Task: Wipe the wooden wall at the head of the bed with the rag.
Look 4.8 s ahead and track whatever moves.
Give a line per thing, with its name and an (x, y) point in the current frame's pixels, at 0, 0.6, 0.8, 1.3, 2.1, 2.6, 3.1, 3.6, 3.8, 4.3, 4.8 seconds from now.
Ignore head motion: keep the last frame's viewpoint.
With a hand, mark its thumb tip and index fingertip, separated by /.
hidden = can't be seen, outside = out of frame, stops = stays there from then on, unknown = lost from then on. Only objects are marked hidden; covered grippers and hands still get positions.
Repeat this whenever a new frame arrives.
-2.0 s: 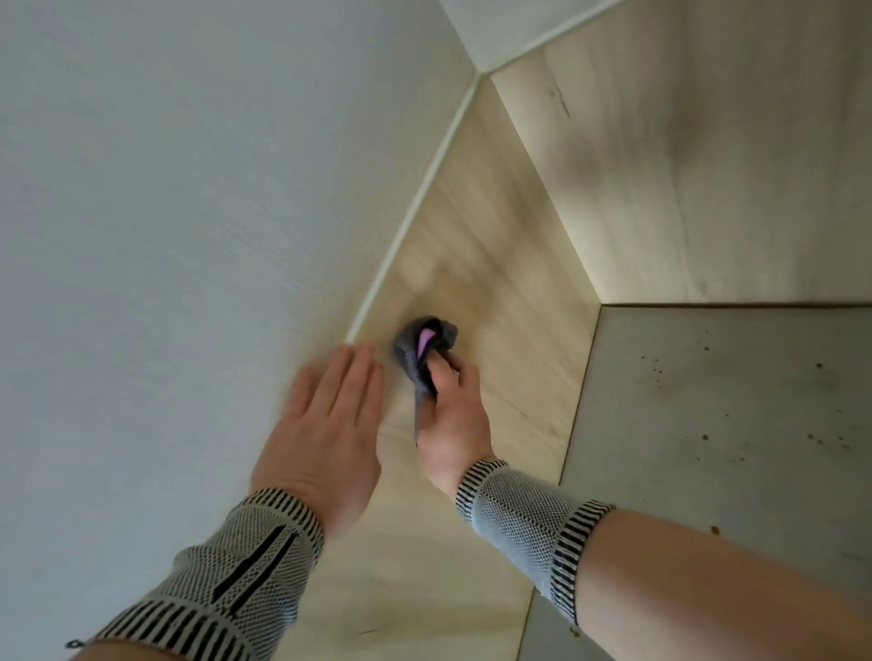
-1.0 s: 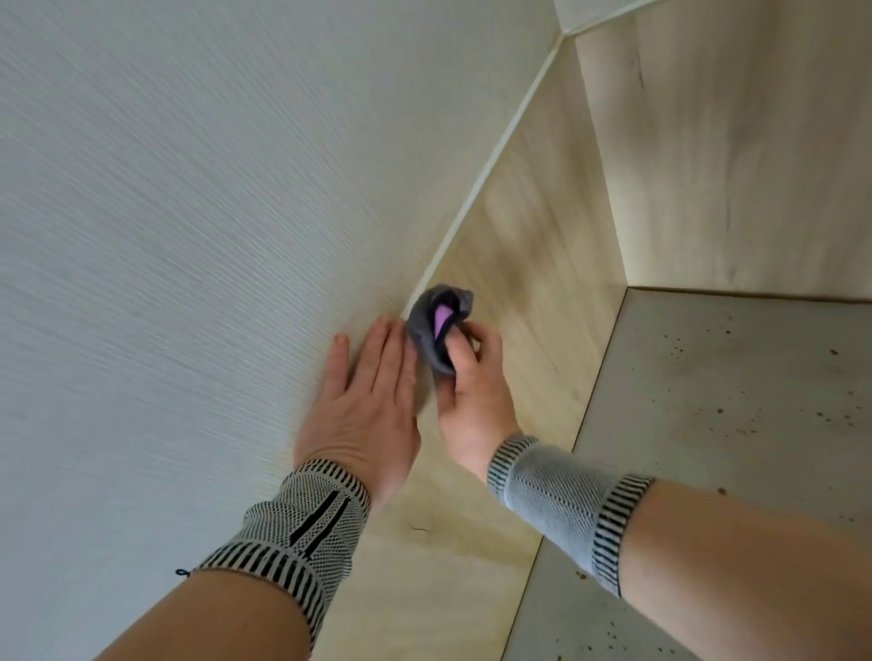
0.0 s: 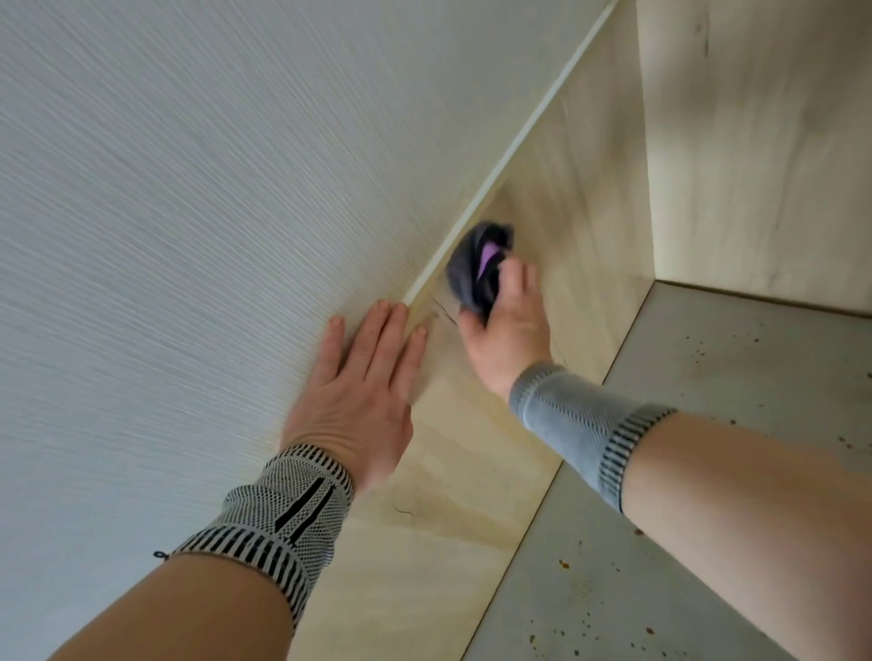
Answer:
dark gray rag with purple trim: (478, 264) (494, 295) (484, 286) (500, 259) (482, 368) (494, 396) (467, 370) (468, 338) (493, 379) (442, 387) (445, 393)
left hand: (405, 401)/(414, 315) (422, 392)/(421, 316) (422, 389)/(420, 309) (414, 386)/(418, 306) (415, 387)/(424, 312) (413, 387)/(421, 308) (412, 389)/(420, 311) (414, 387)/(417, 313) (412, 388)/(420, 310) (416, 391)/(421, 307) (418, 394)/(422, 308)
right hand: (468, 304)/(491, 261) (510, 299)/(542, 292) (493, 310)/(497, 301) (490, 272)/(502, 267) (477, 380)/(481, 367) (487, 403)/(486, 397) (460, 389)/(464, 370) (458, 367)/(474, 334) (482, 394)/(490, 377) (426, 417)/(441, 380) (439, 425)/(447, 393)

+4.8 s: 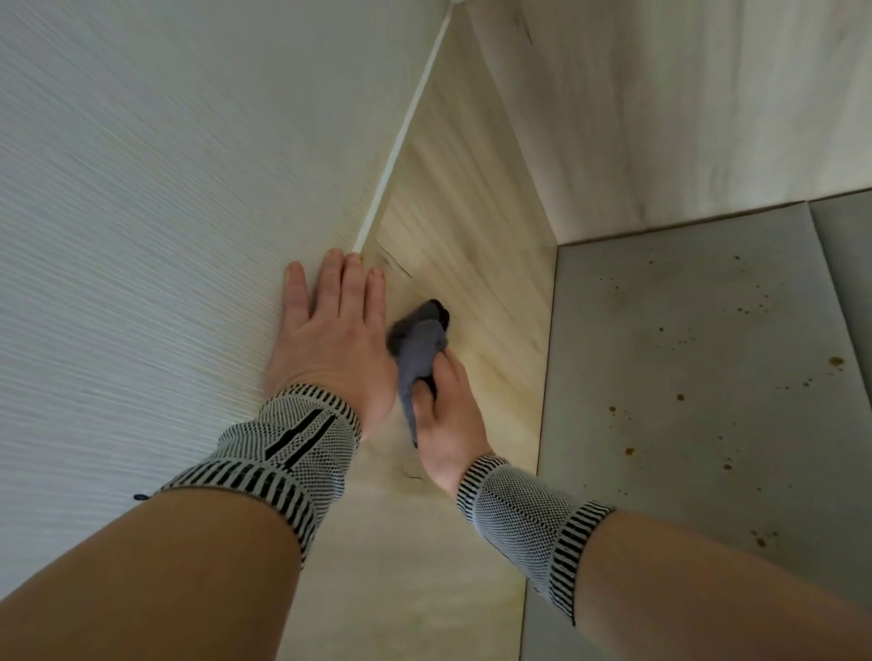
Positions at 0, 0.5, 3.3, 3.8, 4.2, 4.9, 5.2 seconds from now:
dark gray rag with purple trim: (417, 346) (467, 340) (538, 416) (539, 435) (540, 409) (537, 433) (518, 391)
left hand: (394, 330)/(374, 247) (384, 330)/(374, 245) (535, 388)/(530, 360) (543, 435)/(536, 407) unknown
right hand: (421, 376)/(418, 350) (465, 352)/(472, 339) (533, 427)/(530, 422) (535, 447)/(532, 444) (544, 415)/(541, 415) (533, 450)/(532, 447) (519, 407)/(514, 397)

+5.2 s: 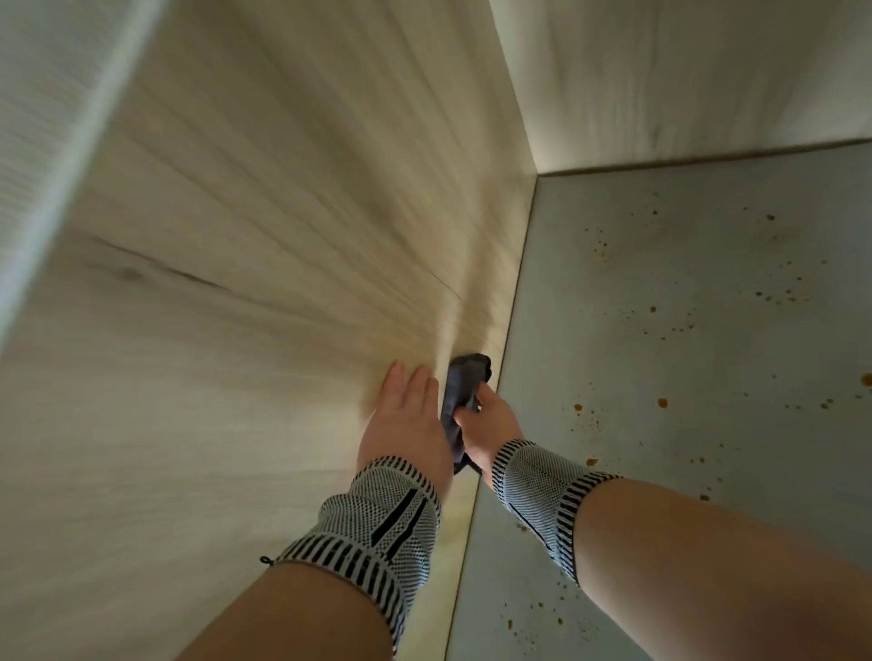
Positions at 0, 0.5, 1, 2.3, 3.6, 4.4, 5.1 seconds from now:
dark gray rag with purple trim: (462, 391) (300, 378) (94, 350) (185, 478) (174, 532) (224, 441) outside
left hand: (452, 434)/(450, 378) (145, 534)/(162, 373) outside outside outside outside outside
right hand: (460, 414)/(456, 398) (287, 403)/(284, 415) (116, 424)/(143, 315) (184, 530)/(192, 447) (170, 598)/(177, 503) (219, 499)/(221, 426) outside/(188, 627)

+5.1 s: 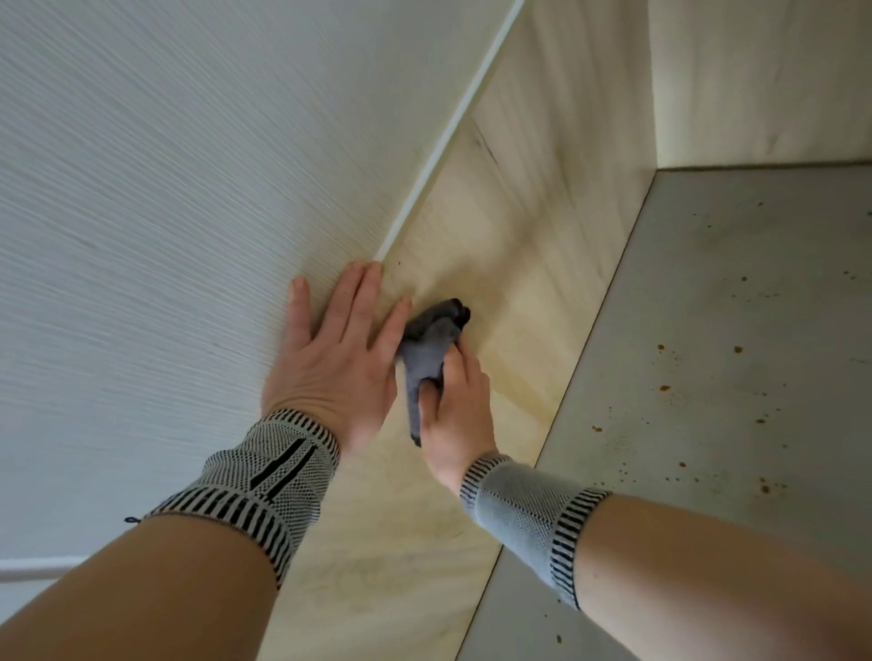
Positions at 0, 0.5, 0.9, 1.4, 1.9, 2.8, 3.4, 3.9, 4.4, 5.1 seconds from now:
dark gray rag with purple trim: (429, 349) (460, 375) (469, 383) (426, 392) (431, 348) (509, 366) (537, 438) (550, 428) (555, 426) (542, 394)
left hand: (404, 349)/(408, 277) (388, 346)/(408, 270) (381, 344)/(405, 270) (392, 349)/(404, 272) (405, 364)/(416, 286) (502, 382)/(509, 330) (530, 418)/(537, 376) (552, 439)/(554, 402) (556, 444)/(556, 408) (537, 436)/(543, 394)
right hand: (434, 374)/(441, 334) (453, 390)/(462, 361) (467, 401)/(480, 368) (424, 410)/(422, 381) (424, 376)/(419, 338) (502, 386)/(504, 360) (536, 450)/(539, 442) (545, 444)/(543, 444) (551, 443)/(544, 445) (540, 415)/(537, 403)

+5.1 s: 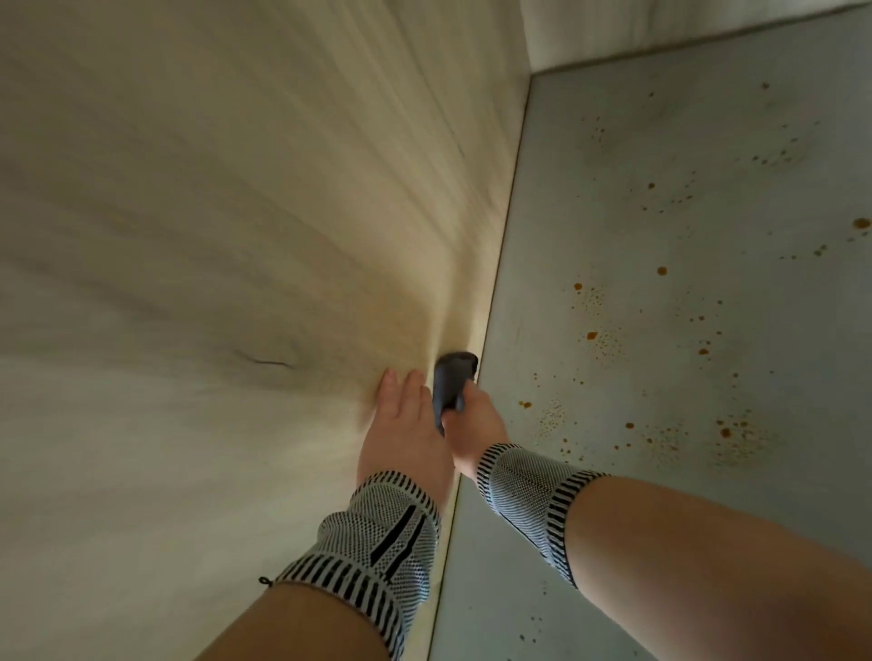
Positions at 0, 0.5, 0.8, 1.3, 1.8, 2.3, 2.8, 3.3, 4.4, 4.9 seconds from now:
dark gray rag with purple trim: (451, 380) (274, 307) outside outside outside outside outside (8, 462) (46, 240) (98, 381)
left hand: (451, 448)/(449, 384) (218, 476)/(220, 325) outside unknown
right hand: (453, 409)/(446, 393) (271, 357)/(273, 344) outside outside outside outside/(26, 455) outside (18, 545)/(37, 472) (82, 360)/(114, 258) (84, 464)/(156, 358)

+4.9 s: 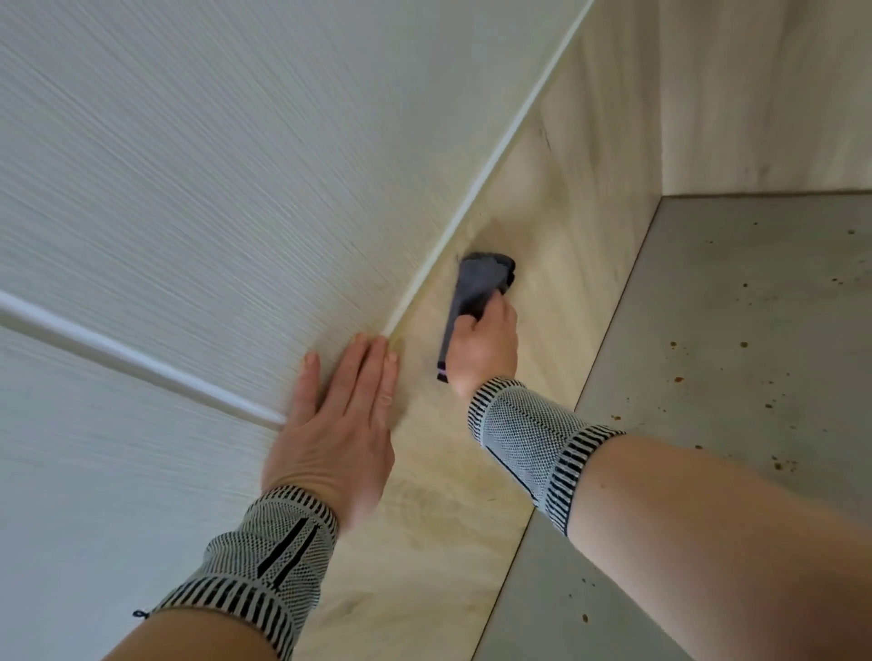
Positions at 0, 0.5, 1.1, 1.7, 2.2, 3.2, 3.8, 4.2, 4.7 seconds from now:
dark gray rag with purple trim: (476, 292) (457, 368) (425, 360) (456, 375) (377, 409) (445, 457) (383, 475) (405, 465) (494, 419)
left hand: (381, 425)/(381, 343) (392, 413)/(384, 336) (400, 412)/(387, 344) (398, 417)/(389, 343) (351, 502)/(319, 436) (345, 499)/(334, 441) (351, 502)/(339, 431) (346, 501)/(338, 436) (419, 445)/(433, 380)
right hand: (472, 316)/(486, 291) (454, 383)/(465, 352) (418, 387)/(431, 348) (457, 391)/(459, 367) (377, 450)/(385, 395) (442, 474)/(453, 453) (372, 507)/(386, 457) (402, 494)/(421, 453) (495, 435)/(495, 416)

